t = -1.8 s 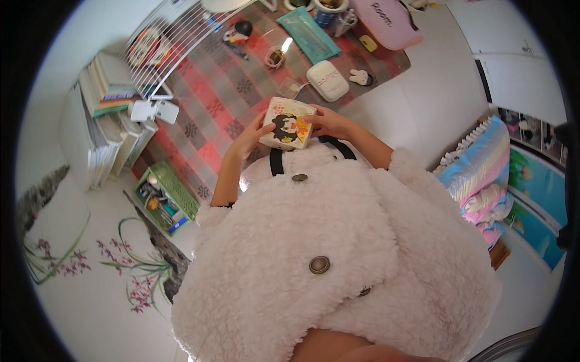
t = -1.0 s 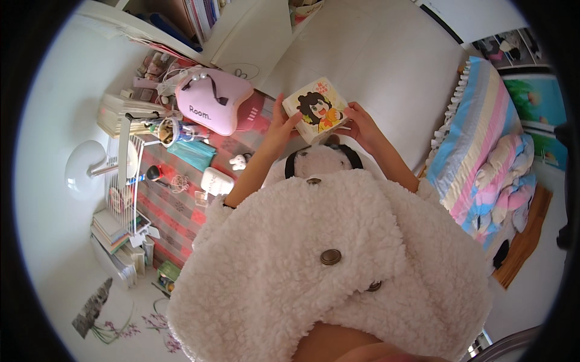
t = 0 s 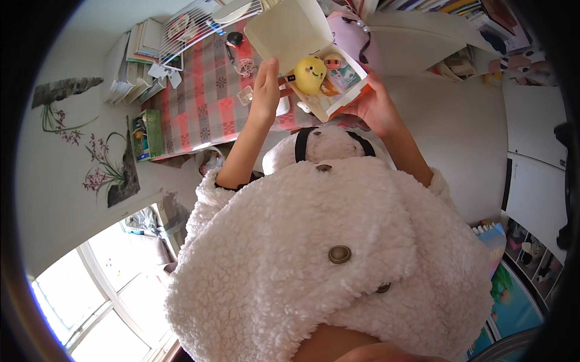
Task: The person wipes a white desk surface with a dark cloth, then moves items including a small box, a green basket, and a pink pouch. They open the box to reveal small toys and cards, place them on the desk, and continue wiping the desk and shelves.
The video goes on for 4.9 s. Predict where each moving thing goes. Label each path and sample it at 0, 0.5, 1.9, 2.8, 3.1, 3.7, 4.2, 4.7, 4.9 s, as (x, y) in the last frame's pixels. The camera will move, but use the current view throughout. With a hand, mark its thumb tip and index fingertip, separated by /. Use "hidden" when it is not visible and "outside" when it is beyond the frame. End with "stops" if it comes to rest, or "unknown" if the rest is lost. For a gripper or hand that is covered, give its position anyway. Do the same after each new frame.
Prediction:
small cardboard box with cartoon girl: (322, 77) (312, 66) (279, 76) (256, 84) (268, 84) (338, 89) (425, 117) (451, 134) (451, 129)
white plush bunny hair tie: (304, 107) (304, 107) hidden (316, 90) (266, 89) (334, 107) (420, 135) (445, 151) (444, 147)
left hand: (276, 59)/(282, 56) (274, 59)/(280, 53) (262, 74)/(268, 62) (231, 83)/(236, 76) (249, 80)/(253, 72) (306, 57)/(321, 58) (409, 73)/(411, 72) (444, 90)/(439, 97) (452, 91)/(448, 99)
right hand: (367, 72)/(348, 62) (368, 63)/(345, 55) (301, 97)/(299, 91) (317, 97)/(314, 83) (278, 96)/(258, 86) (386, 91)/(359, 81) (454, 137)/(440, 118) (464, 161)/(473, 141) (465, 160)/(469, 159)

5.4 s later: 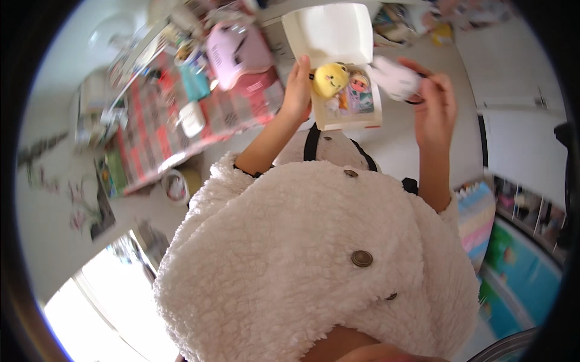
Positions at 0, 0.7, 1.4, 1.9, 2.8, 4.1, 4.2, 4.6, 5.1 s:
small cardboard box with cartoon girl: (342, 83) (208, 175) (215, 131) (287, 72) outside outside outside hidden hidden
white plush bunny hair tie: (397, 80) (225, 115) (226, 149) hidden hidden hidden hidden hidden hidden
left hand: (303, 55)/(315, 57) (178, 190)/(184, 179) (182, 133)/(193, 120) (244, 103)/(253, 38) outside outside outside unknown
right hand: (423, 78)/(422, 81) (220, 111)/(217, 106) (234, 101)/(225, 116) (335, 48)/(291, 60) (437, 0)/outside outside outside outside outside

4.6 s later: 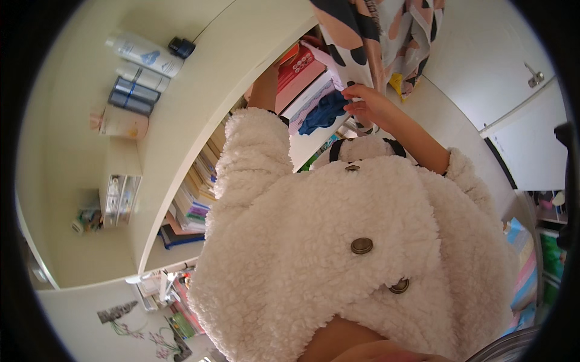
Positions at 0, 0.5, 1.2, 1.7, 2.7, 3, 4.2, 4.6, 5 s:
dark blue cloth: (324, 112) (324, 112) (323, 116) (289, 158) (280, 189) (322, 151) (263, 18) (207, 104) (156, 213)
left hand: (249, 45)/(254, 47) (255, 44)/(251, 47) (268, 184)/(266, 180) (267, 238)/(272, 232) (267, 256)/(270, 252) (276, 226)/(280, 222) (195, 198)/(190, 192) (189, 224)/(181, 221) (175, 263)/(167, 263)
right hand: (350, 88)/(343, 92) (352, 90)/(343, 83) (326, 124)/(324, 113) (284, 172)/(285, 159) (289, 204)/(283, 205) (326, 156)/(317, 151) (244, 27)/(233, 16) (207, 108)/(185, 109) (159, 219)/(144, 212)

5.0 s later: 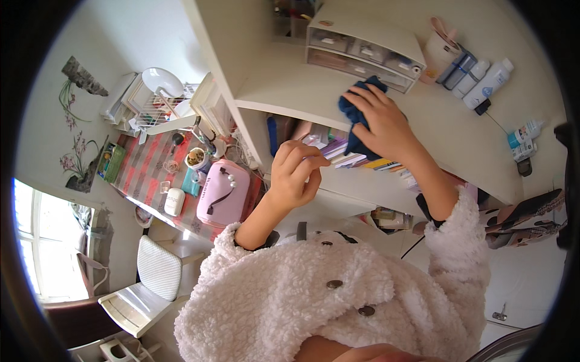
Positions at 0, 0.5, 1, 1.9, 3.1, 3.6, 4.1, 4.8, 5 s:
dark blue cloth: (362, 116) (288, 81) (276, 107) (316, 95) (412, 125) (434, 115) (419, 134) stops
left hand: (313, 165)/(326, 160) (249, 172)/(253, 167) (270, 192)/(275, 188) (243, 178)/(236, 173) (238, 184)/(238, 180) (207, 220)/(198, 211) (148, 252)/(143, 248) (114, 192)/(115, 192) (115, 174)/(120, 178)
right hand: (358, 122)/(351, 95) (266, 66)/(279, 48) (275, 122)/(259, 94) (295, 88)/(307, 61) (397, 108)/(404, 95) (425, 86)/(445, 68) (142, 190)/(145, 178) (122, 153)/(126, 152) (127, 139)/(132, 137)

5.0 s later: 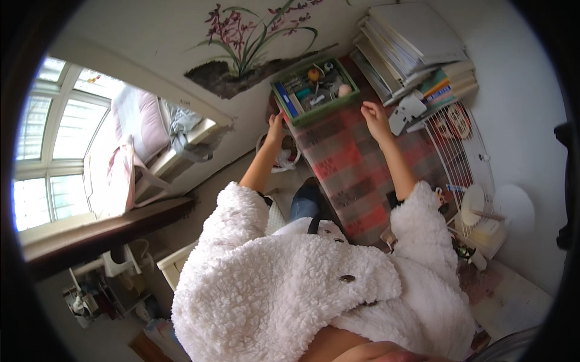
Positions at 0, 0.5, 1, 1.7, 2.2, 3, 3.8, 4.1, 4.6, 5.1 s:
green plastic basket of small items: (314, 89) (320, 96) (348, 134) outside outside (509, 349) (520, 324) (520, 323) (513, 338) (513, 338)
left hand: (281, 112)/(274, 114) (292, 105)/(283, 107) (307, 119)/(309, 112) (444, 341)/(439, 332) outside/(462, 355) (513, 345)/(519, 332) (522, 319)/(525, 304) (522, 318)/(524, 304) (484, 354)/(488, 356) (409, 353)/(415, 351)
right hand: (362, 105)/(363, 103) (351, 79)/(355, 88) (395, 152)/(386, 150) outside outside (497, 358)/(504, 349) (509, 335)/(510, 328) (511, 334)/(512, 327) outside outside

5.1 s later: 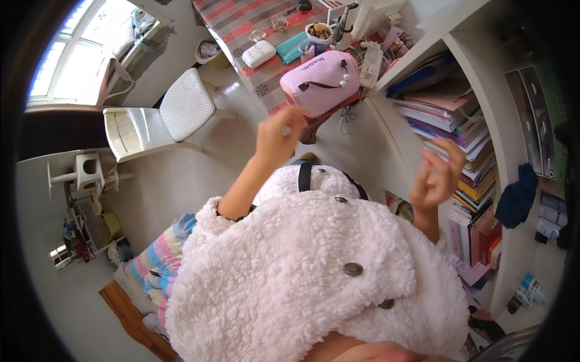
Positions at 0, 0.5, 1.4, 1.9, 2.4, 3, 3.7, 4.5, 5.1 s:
pink pouch with beaded handle: (321, 84) (321, 84) (332, 82) (390, 162) (446, 246) (334, 118) (300, 83) stops
left hand: (301, 123)/(307, 109) (307, 61)/(299, 40) (316, 71)/(322, 65) (342, 121)/(371, 103) (425, 189)/(419, 197) (294, 108)/(296, 103) (265, 65)/(263, 58) (282, 40)/(281, 28) (296, 26)/(311, 25)
right hand: (426, 157)/(424, 149) (324, 80)/(327, 72) (344, 72)/(349, 80) (433, 152)/(445, 168) (473, 285)/(476, 303) (345, 114)/(362, 112) (325, 8)/(328, 13) outside (304, 17)/(310, 21)

